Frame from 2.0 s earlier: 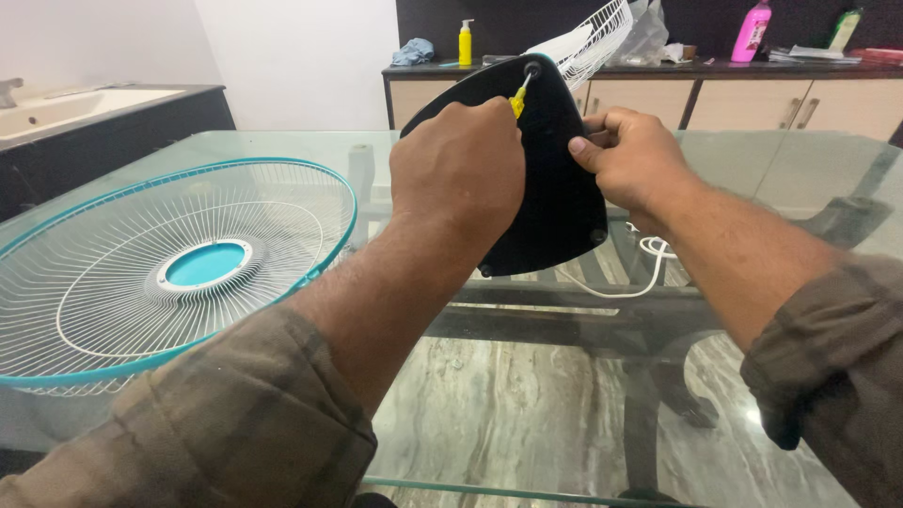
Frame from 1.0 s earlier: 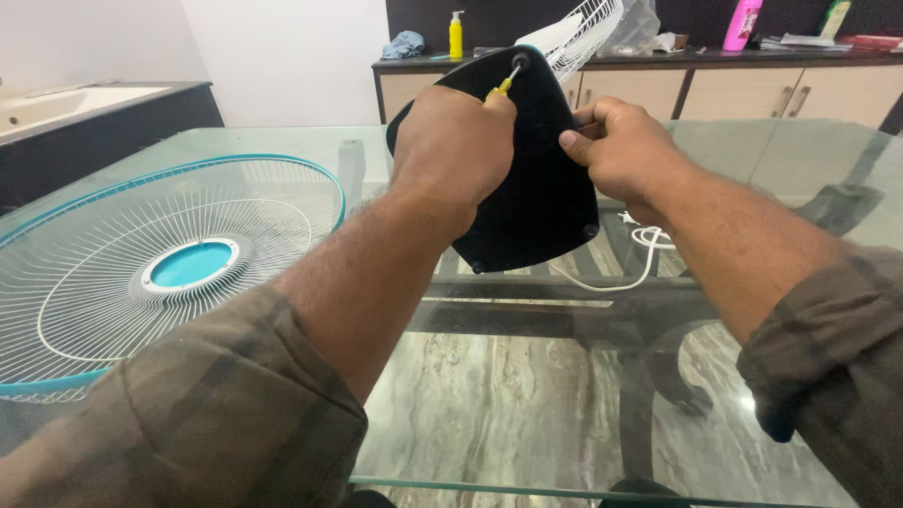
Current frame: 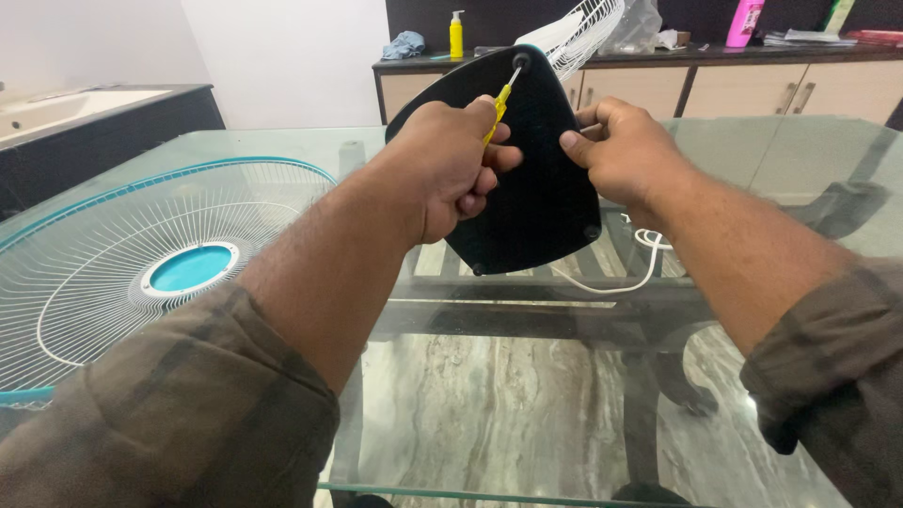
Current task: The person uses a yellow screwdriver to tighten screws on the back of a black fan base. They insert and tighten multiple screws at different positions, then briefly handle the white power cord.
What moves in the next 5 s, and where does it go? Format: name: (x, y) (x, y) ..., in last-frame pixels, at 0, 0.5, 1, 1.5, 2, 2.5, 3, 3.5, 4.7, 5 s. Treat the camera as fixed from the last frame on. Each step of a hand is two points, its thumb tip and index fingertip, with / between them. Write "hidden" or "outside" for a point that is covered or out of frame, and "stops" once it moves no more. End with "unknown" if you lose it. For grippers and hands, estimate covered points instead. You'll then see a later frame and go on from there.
yellow screwdriver: (498, 109) (497, 94) (451, 178) (409, 269) (395, 278) (393, 278) (374, 297) stops
small metal screw: hidden hidden hidden (746, 273) (746, 273) (746, 273) (746, 273) (746, 273) (503, 281) hidden
left hand: (481, 99)/(504, 141) (496, 104)/(469, 130) (435, 185)/(432, 215) (396, 271)/(387, 282) (400, 287)/(374, 264) (409, 288)/(399, 277) (478, 304)/(469, 291) (509, 281)/(503, 272) (504, 290)/(490, 290) (527, 319)/(517, 315)
right hand: (566, 139)/(569, 130) (562, 138)/(567, 129) (567, 193)/(609, 150) (542, 276)/(550, 268) (528, 298)/(540, 296) (520, 301)/(531, 298) (523, 311)/(530, 298) (570, 261)/(579, 257) (509, 288)/(524, 279) (553, 292)/(569, 289)

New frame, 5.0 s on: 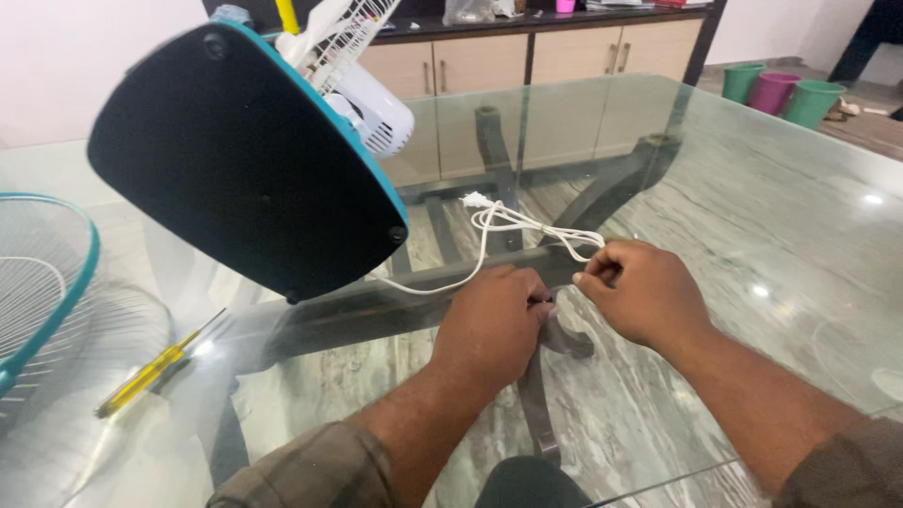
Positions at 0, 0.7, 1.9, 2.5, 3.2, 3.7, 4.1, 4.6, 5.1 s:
small black rubber foot: hidden hidden (482, 307) (479, 319) (483, 301) (480, 283) (470, 301) (480, 305) (487, 305)
left hand: (552, 312)/(541, 307) (451, 298)/(439, 295) (480, 296)/(479, 309) (479, 298)/(476, 324) (482, 313)/(479, 305) (476, 313)/(468, 276) (464, 308)/(466, 298) (480, 317)/(477, 299) (481, 311)/(481, 307)
right hand: (577, 283)/(594, 280) (689, 295)/(709, 299) (490, 313)/(481, 304) (488, 322)/(484, 318) (494, 296)/(504, 301) (495, 300)/(496, 257) (488, 320)/(480, 303) (490, 307)/(479, 300) (489, 303)/(485, 309)

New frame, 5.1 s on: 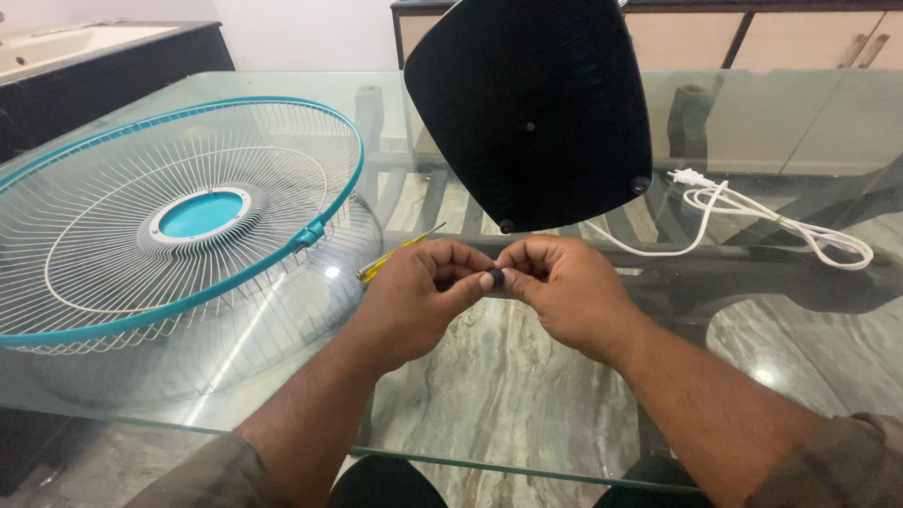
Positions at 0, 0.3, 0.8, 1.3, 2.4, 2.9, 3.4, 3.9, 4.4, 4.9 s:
table fan with black base: (531, 104) (531, 104) (531, 104) (531, 104) (601, 111) stops
small black rubber foot: (495, 277) (491, 281) (478, 271) (458, 254) (447, 253) (452, 246) (481, 250) (501, 163) (480, 118) (480, 112)
left hand: (489, 282)/(488, 278) (488, 284)/(487, 279) (476, 277)/(481, 263) (456, 255)/(464, 255) (445, 258)/(456, 250) (447, 254)/(453, 245) (473, 262)/(472, 248) (494, 174)/(491, 162) (478, 123)/(472, 116) (479, 120)/(468, 126)
right hand: (497, 275)/(492, 281) (496, 277)/(491, 282) (515, 234)/(516, 281) (565, 208)/(607, 174) (684, 173)/(678, 165) (646, 209)/(689, 195) (513, 288)/(522, 272) (510, 175)/(503, 166) (486, 137)/(471, 117) (489, 130)/(480, 112)

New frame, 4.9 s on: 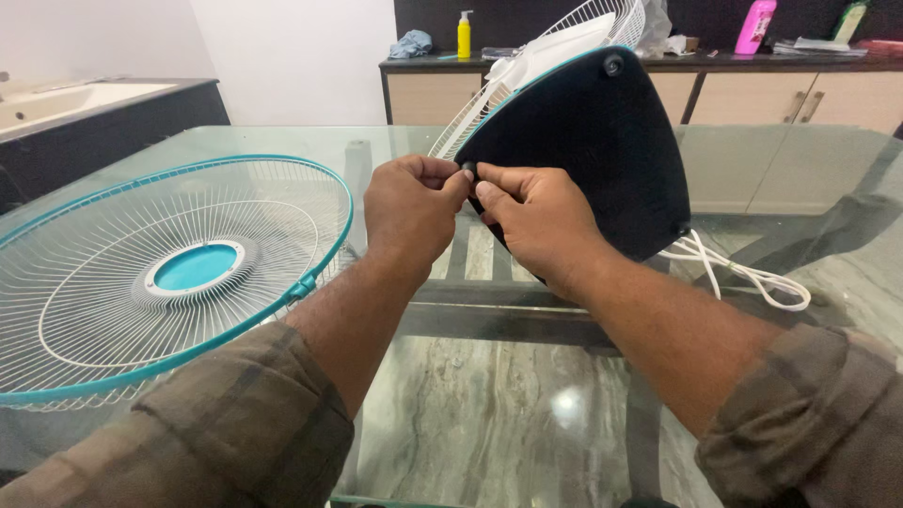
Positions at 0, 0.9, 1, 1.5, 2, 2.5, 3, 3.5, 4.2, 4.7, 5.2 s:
yellow screwdriver: (403, 292) (403, 292) (403, 292) (403, 292) (403, 292) (403, 292) (406, 284) (425, 239) (449, 238) (467, 230) (465, 230)
left hand: (468, 176)/(458, 180) (468, 167)/(465, 147) (468, 170)/(465, 148) (466, 168)/(462, 146) (463, 169)/(464, 151) (459, 166)/(466, 152) (393, 274)/(391, 262) (422, 260)/(421, 254) (446, 238)/(459, 237) (466, 220)/(475, 232) (478, 204)/(471, 226)
right hand: (477, 185)/(468, 169) (472, 238)/(473, 174) (469, 244)/(472, 175) (462, 245)/(472, 173) (476, 267)/(469, 160) (488, 265)/(478, 166) (487, 265)/(479, 161) (482, 270)/(475, 159) (474, 274)/(475, 159) (476, 227)/(486, 182) (466, 182)/(466, 208)

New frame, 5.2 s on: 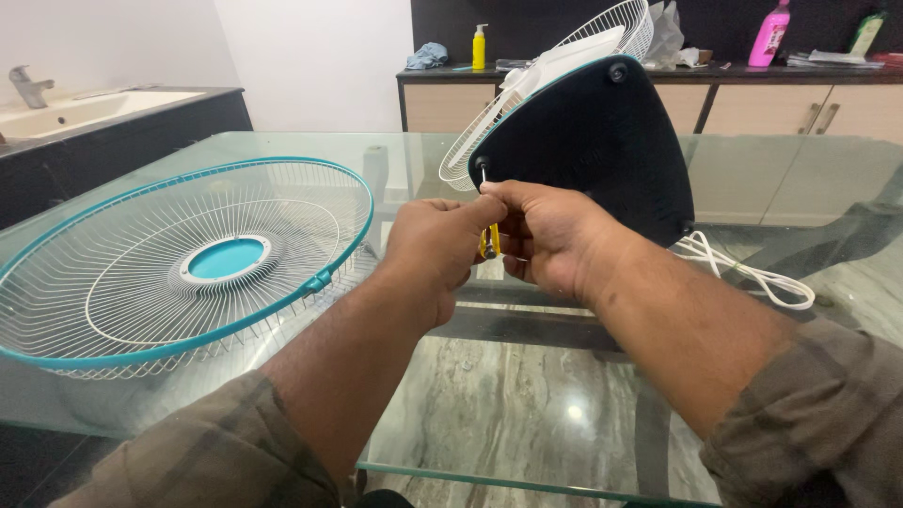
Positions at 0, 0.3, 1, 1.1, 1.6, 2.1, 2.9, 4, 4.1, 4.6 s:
yellow screwdriver: (488, 227) (491, 224) (490, 217) (491, 217) (485, 216) (482, 209) (485, 210) (484, 205) (482, 203) (470, 205)
left hand: (498, 203)/(490, 224) (507, 203)/(490, 220) (503, 214)/(509, 231) (508, 211)/(508, 233) (474, 203)/(490, 227) (502, 214)/(495, 223) (473, 205)/(495, 231) (484, 206)/(492, 220) (483, 209)/(489, 222) (491, 218)/(481, 229)
right hand: (486, 182)/(486, 208) (488, 177)/(487, 204) (500, 180)/(486, 206) (494, 181)/(488, 210) (492, 186)/(479, 211) (492, 178)/(483, 208) (499, 181)/(472, 207) (487, 184)/(476, 205) (492, 190)/(476, 206) (463, 188)/(472, 215)

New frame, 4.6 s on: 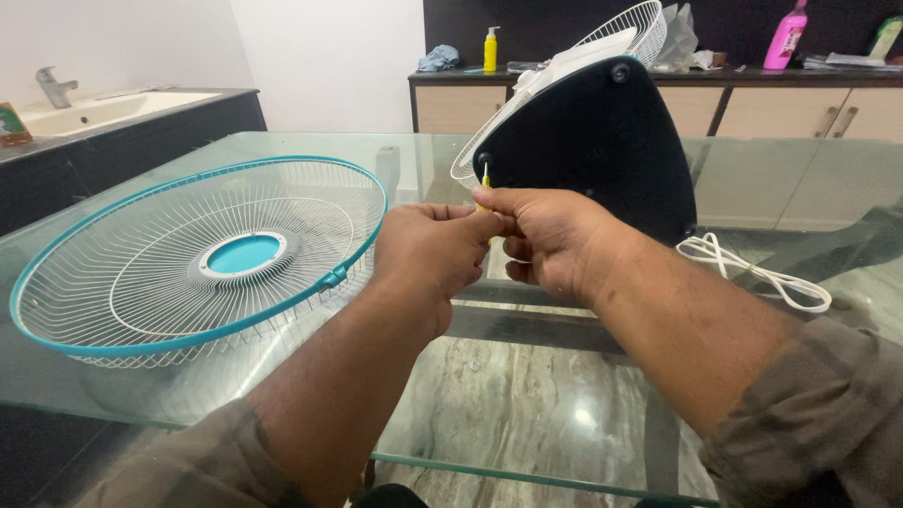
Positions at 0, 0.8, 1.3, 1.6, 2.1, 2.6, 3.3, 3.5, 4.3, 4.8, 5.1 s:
yellow screwdriver: (484, 202) (477, 195) (465, 187) (463, 197) (474, 196) (470, 192) (469, 193) (475, 185) (480, 204) stops
left hand: (503, 216)/(493, 227) (482, 197)/(486, 211) (481, 197)/(463, 198) (486, 210)/(465, 190) (452, 185)/(473, 227) (461, 173)/(479, 204) (486, 176)/(474, 196) (451, 160)/(471, 207) (470, 188)/(494, 223) (472, 187)/(499, 228) (475, 194)/(500, 220)
right hand: (476, 187)/(484, 213) (486, 180)/(474, 207) (465, 164)/(464, 203) (473, 173)/(463, 200) (483, 169)/(469, 198) (481, 168)/(467, 191) (470, 159)/(466, 181) (477, 159)/(471, 185) (474, 172)/(477, 206) (476, 174)/(476, 207) (479, 167)/(478, 203)

